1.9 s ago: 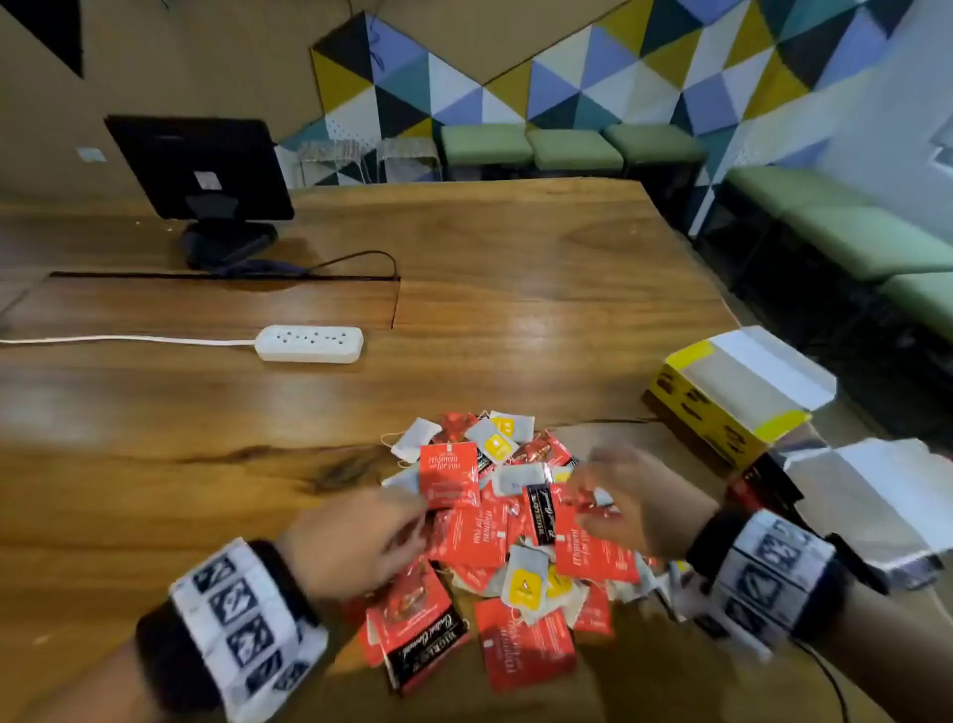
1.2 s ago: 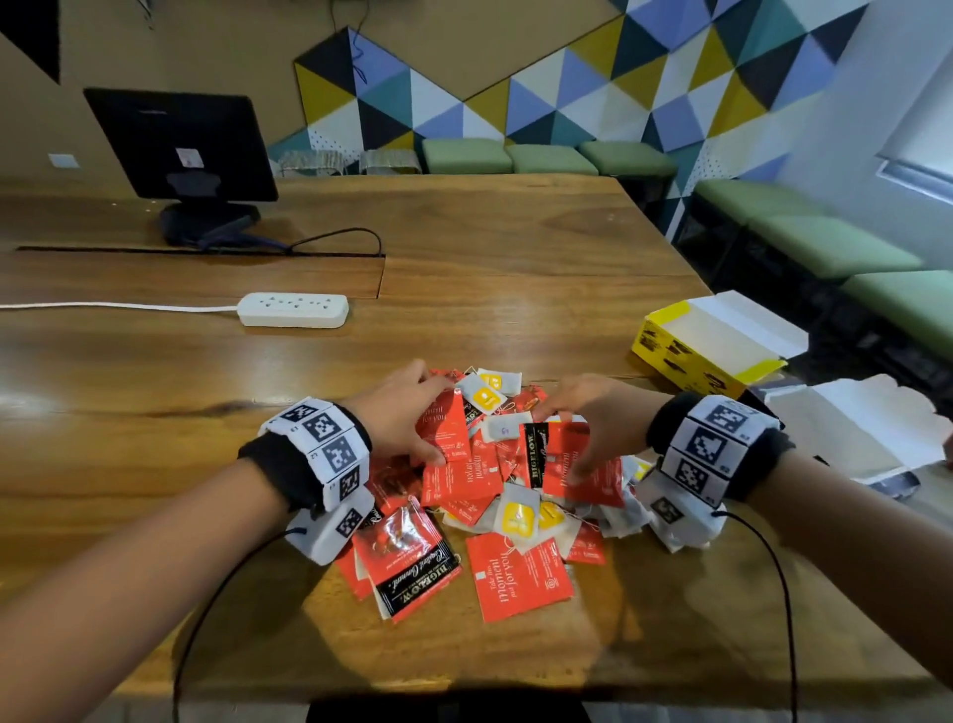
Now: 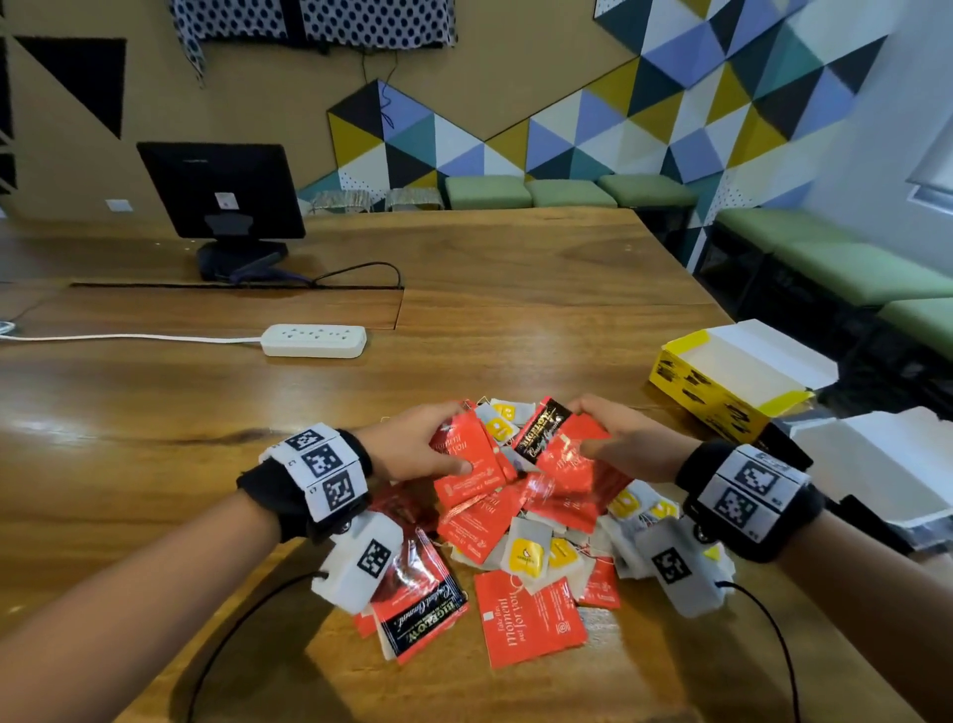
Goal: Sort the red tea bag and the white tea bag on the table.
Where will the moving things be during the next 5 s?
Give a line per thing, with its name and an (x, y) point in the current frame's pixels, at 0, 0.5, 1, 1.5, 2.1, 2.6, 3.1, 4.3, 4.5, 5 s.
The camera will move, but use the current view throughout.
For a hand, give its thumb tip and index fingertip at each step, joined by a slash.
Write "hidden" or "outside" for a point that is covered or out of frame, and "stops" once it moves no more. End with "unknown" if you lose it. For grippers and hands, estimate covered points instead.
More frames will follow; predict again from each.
bunch of red tea packets: (563, 444) (536, 411) (529, 404) (604, 397) (585, 395) stops
bunch of red and black tea packets: (417, 599) (417, 599) (417, 599) (413, 592) (410, 556) (388, 475) (372, 539) (370, 448) (402, 443) (492, 417)
red tea packet: (482, 522) (482, 522) (482, 522) (482, 522) (482, 522) (482, 522) (482, 522) (499, 460) (476, 438) (529, 408)
left hand: (473, 468)/(479, 433) (472, 405)/(469, 382) (483, 394)/(497, 372) (404, 554)/(416, 501) (414, 545)/(421, 449) (388, 462)/(410, 428) (367, 558)/(424, 486) (386, 447)/(409, 390) (429, 442)/(435, 369) (474, 424)/(475, 376)
right hand: (577, 447)/(561, 427) (542, 409)/(541, 390) (541, 407)/(541, 387) (629, 392)/(643, 403) (546, 467)/(547, 448) (543, 510)/(531, 451) (542, 465)/(530, 413) (500, 449)/(498, 437) (481, 425)/(481, 413) (528, 400)/(520, 383)

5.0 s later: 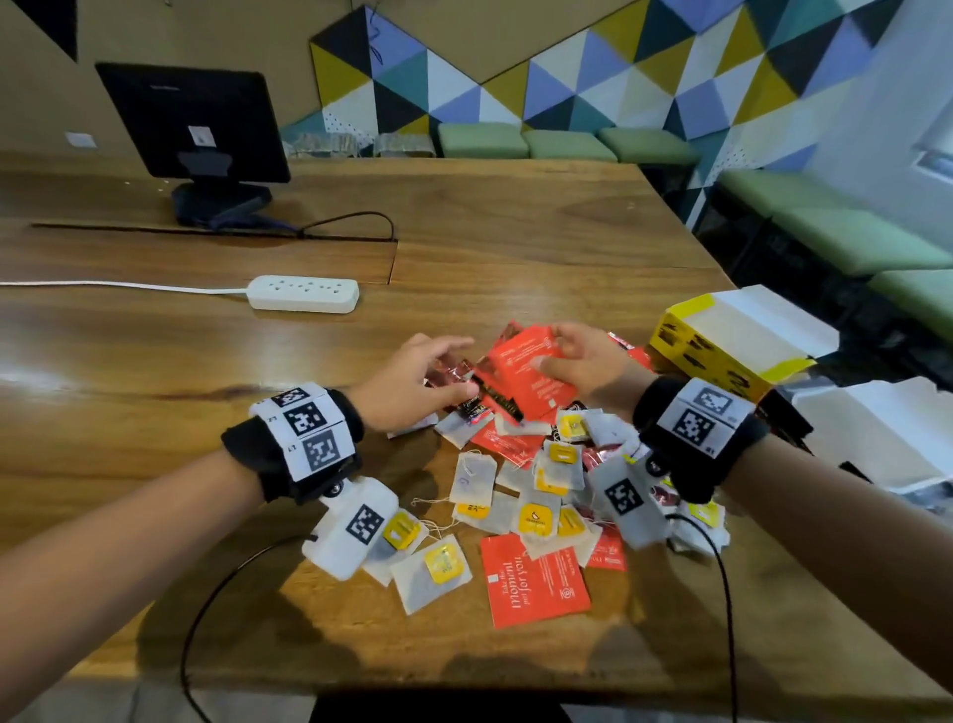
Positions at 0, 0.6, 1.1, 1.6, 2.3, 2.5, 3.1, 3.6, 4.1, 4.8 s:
bunch of red and black tea packets: (514, 380) (627, 357) (637, 366) stops
red tea packet: (532, 370) (631, 352) hidden hidden hidden hidden hidden hidden (646, 369) (646, 369)
bunch of white tea bags: hidden (422, 393) (410, 396) (443, 380) (452, 423) (443, 425) (403, 401) (317, 389) (295, 404) (290, 401)
bunch of white tea bags with yellow tags: (497, 381) (497, 381) (497, 381) (497, 381) (495, 380) (498, 381) (521, 348) (391, 330) (323, 400) (324, 404)
left hand: (476, 386)/(477, 336) (441, 437)/(433, 369) (400, 404)/(413, 380) (434, 388)/(462, 374) (460, 434)/(463, 413) (453, 437)/(451, 410) (415, 400)/(411, 398) (328, 402)/(313, 362) (294, 400)/(296, 383) (435, 551)/(386, 504)
right hand: (531, 362)/(524, 344) (636, 344)/(649, 331) (564, 368)/(558, 346) (528, 433)/(517, 413) (489, 379)/(500, 353) (499, 391)/(502, 371) (523, 346)/(520, 333) (399, 331)/(406, 313) (346, 378)/(345, 394) (443, 478)/(435, 452)

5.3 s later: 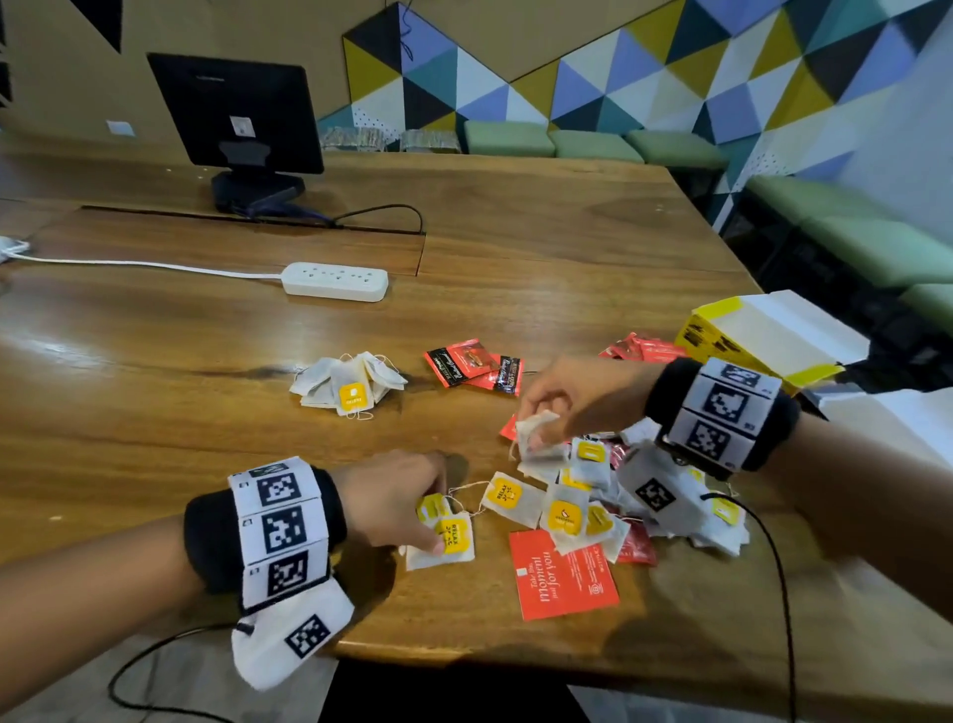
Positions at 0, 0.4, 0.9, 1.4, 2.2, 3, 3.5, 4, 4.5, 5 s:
white tea bag with yellow tag: (429, 519) (464, 477) (518, 490) (516, 488) (538, 486) (474, 413) (359, 355) hidden hidden hidden
white tea bag with yellow tag: (444, 540) (463, 502) (519, 514) (519, 511) (538, 495) (482, 423) (369, 365) hidden hidden hidden
handful of white tea bags with yellow tags: (566, 511) (574, 514) (588, 520) (656, 449) (668, 482) (651, 449) (634, 483) (570, 373) (391, 401) (406, 431)
left hand: (452, 541)/(445, 492) (472, 499)/(487, 475) (513, 508)/(543, 477) (515, 507)/(532, 482) (540, 487)/(570, 454) (488, 434)/(504, 407) (372, 366)/(369, 330) (398, 424)/(404, 369) (374, 456)/(383, 347) (410, 462)/(431, 384)
right hand: (524, 437)/(517, 435) (583, 526)/(534, 494) (585, 532)/(566, 507) (644, 473)/(629, 428) (647, 514)/(636, 469) (640, 478)/(607, 432) (631, 511)/(606, 471) (552, 399)/(558, 377) (381, 419)/(393, 400) (446, 401)/(420, 409)

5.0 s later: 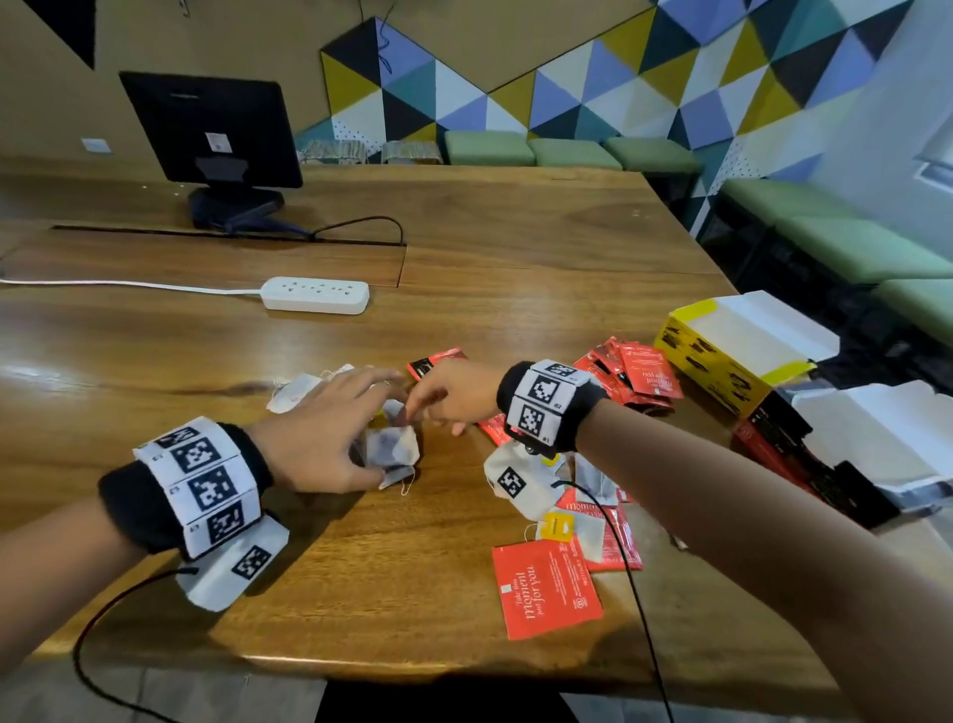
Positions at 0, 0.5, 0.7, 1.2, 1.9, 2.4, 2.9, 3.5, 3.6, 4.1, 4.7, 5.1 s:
handful of white tea bags with yellow tags: (387, 444) (390, 435) (384, 418) stops
bunch of white tea bags: (595, 475) (595, 475) (596, 474) (622, 468) (625, 408) (654, 380) (643, 424) (663, 467) (659, 468) (670, 465) (682, 500) (679, 477)
bunch of white tea bags with yellow tags: (529, 472) (529, 472) (529, 472) (544, 468) (531, 445) (513, 485) (519, 448) (597, 419) (602, 418) (601, 418) (586, 518) (580, 516)
left hand: (391, 475)/(413, 395) (404, 457)/(429, 413) (471, 482)/(491, 424) (535, 492)/(554, 442) (538, 442)/(515, 439) (540, 504)/(534, 452) (521, 454)/(521, 438) (591, 410)/(598, 405) (608, 420)/(605, 404) (599, 414)/(598, 403) (595, 521)/(630, 510) (594, 519)/(614, 509)
right hand: (428, 412)/(403, 421) (587, 436)/(559, 429) (605, 473)/(564, 449) (609, 464)/(614, 455) (632, 407)/(599, 375) (663, 382)/(655, 400) (648, 438)/(649, 422) (663, 480)/(647, 438) (657, 487)/(651, 444) (666, 480)/(658, 437) (687, 531)/(662, 480) (677, 500)/(663, 460)

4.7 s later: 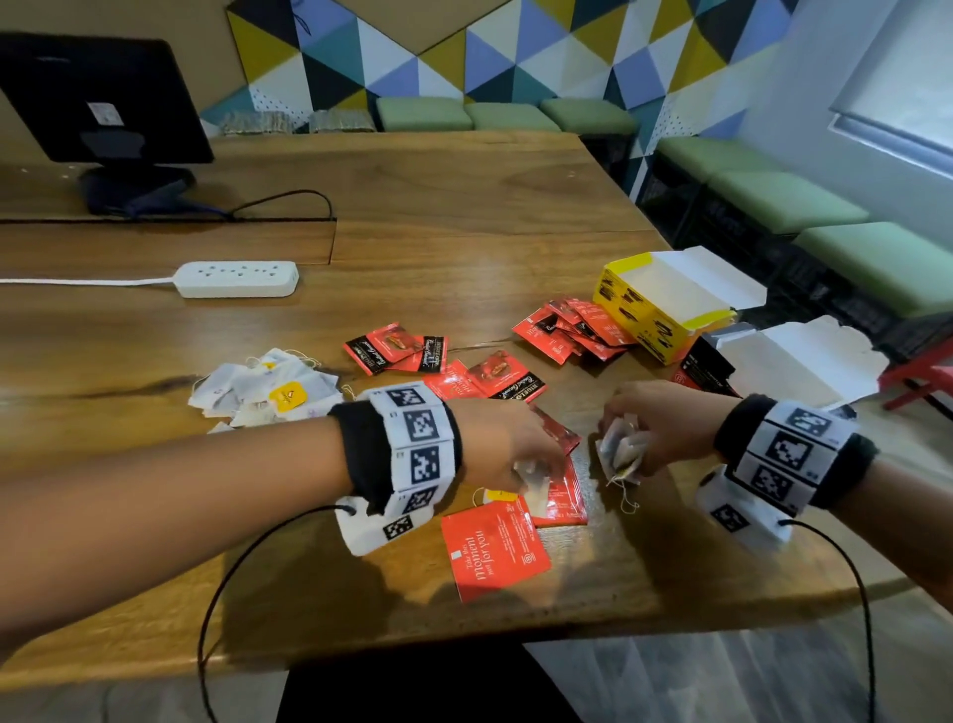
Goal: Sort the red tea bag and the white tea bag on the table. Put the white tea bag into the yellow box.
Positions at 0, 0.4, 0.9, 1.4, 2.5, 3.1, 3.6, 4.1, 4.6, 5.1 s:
yellow cardboard box: (676, 301) (676, 301) (676, 301) (676, 301) (676, 301) (676, 301) (676, 301) (676, 301) (665, 288) (643, 228)
red printed card: (494, 547) (494, 547) (494, 547) (494, 547) (494, 547) (500, 543) (533, 455) (553, 388) hidden hidden
small bunch of red and black tea packets: (395, 350) (395, 350) (395, 350) (395, 350) (395, 350) (425, 357) (460, 353) (518, 341) (490, 333) (490, 333)
red tea packet: (453, 385) (453, 385) (453, 385) (453, 385) (453, 385) (453, 385) (486, 389) (537, 376) (551, 374) hidden
red tea packet: (555, 493) (555, 493) (555, 493) (555, 493) (555, 493) (544, 494) (578, 439) (604, 419) (584, 403) (584, 403)
handful of white tea bags with yellow tags: (284, 397) (284, 397) (284, 397) (284, 397) (276, 412) (260, 400) (248, 391) (248, 391) (248, 391) (320, 409)
bunch of white tea bags: (621, 449) (615, 427) (504, 360) (347, 343) hidden hidden hidden hidden hidden hidden
bunch of white tea bags with yellow tags: (530, 477) (525, 475) (409, 381) (283, 385) hidden hidden hidden hidden hidden hidden
left hand: (538, 478)/(571, 463) (538, 477)/(557, 465) (416, 373)/(409, 362) (281, 362)/(260, 326) (354, 427)/(356, 373) (444, 388)/(434, 339) (456, 388)/(479, 341) (514, 404)/(529, 315) (530, 442)/(531, 366) (356, 371)/(341, 328)
right hand: (627, 477)/(603, 432) (616, 449)/(601, 413) (495, 387)/(518, 359) (334, 370)/(345, 335) (428, 450)/(416, 419) (516, 546)/(505, 498) (548, 467)/(536, 424) (557, 400)/(568, 365) (639, 288)/(649, 258) (618, 253)/(605, 238)

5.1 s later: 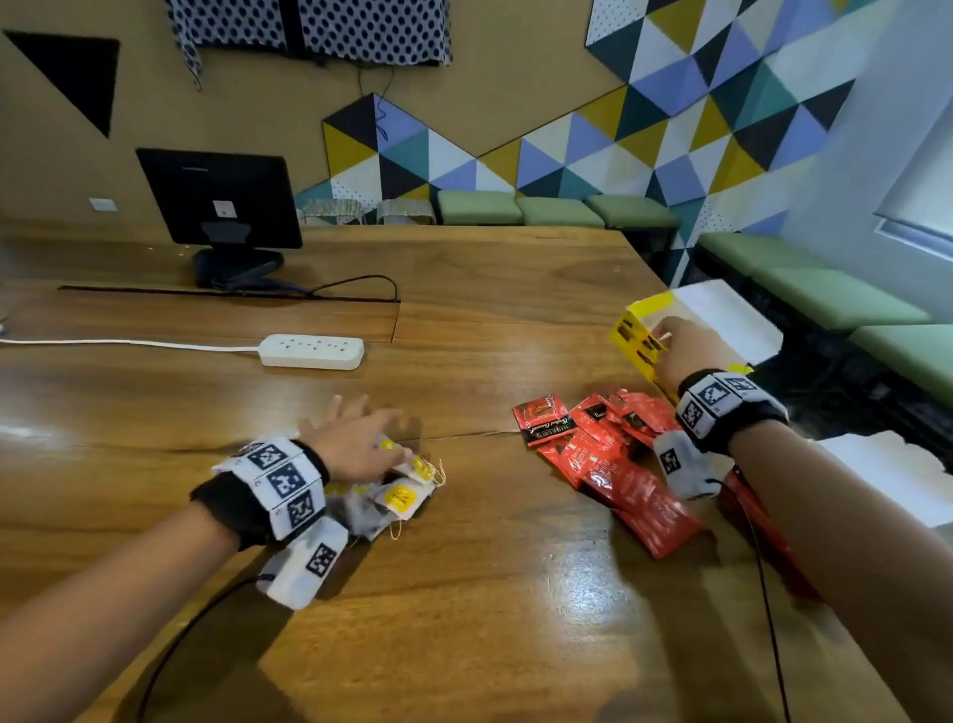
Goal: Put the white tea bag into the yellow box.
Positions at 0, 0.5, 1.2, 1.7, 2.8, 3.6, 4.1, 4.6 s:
yellow cardboard box: (692, 334) (485, 351) (437, 402) stops
handful of white tea bags with yellow tags: (387, 489) (383, 503) (433, 570) (417, 576) stops
white tea bag with yellow tag: hidden hidden (515, 552) (508, 552) (495, 536) (508, 536) (496, 541) (505, 537)
white tea bag: hidden hidden (402, 504) (295, 524) (368, 546) (368, 528) (371, 516) (374, 503)
left hand: (413, 448)/(402, 406) (406, 491)/(406, 442) (440, 517)/(450, 476) (313, 536)/(341, 505) (380, 541)/(396, 530) (383, 526)/(392, 502) (381, 523)/(400, 481) (380, 491)/(386, 483)
right hand: (668, 354)/(654, 338) (495, 373)/(474, 364) (469, 457)/(456, 433) (512, 561)/(487, 522) (491, 531)/(493, 515) (502, 543)/(489, 515) (495, 561)/(457, 529) (497, 547)/(486, 518)

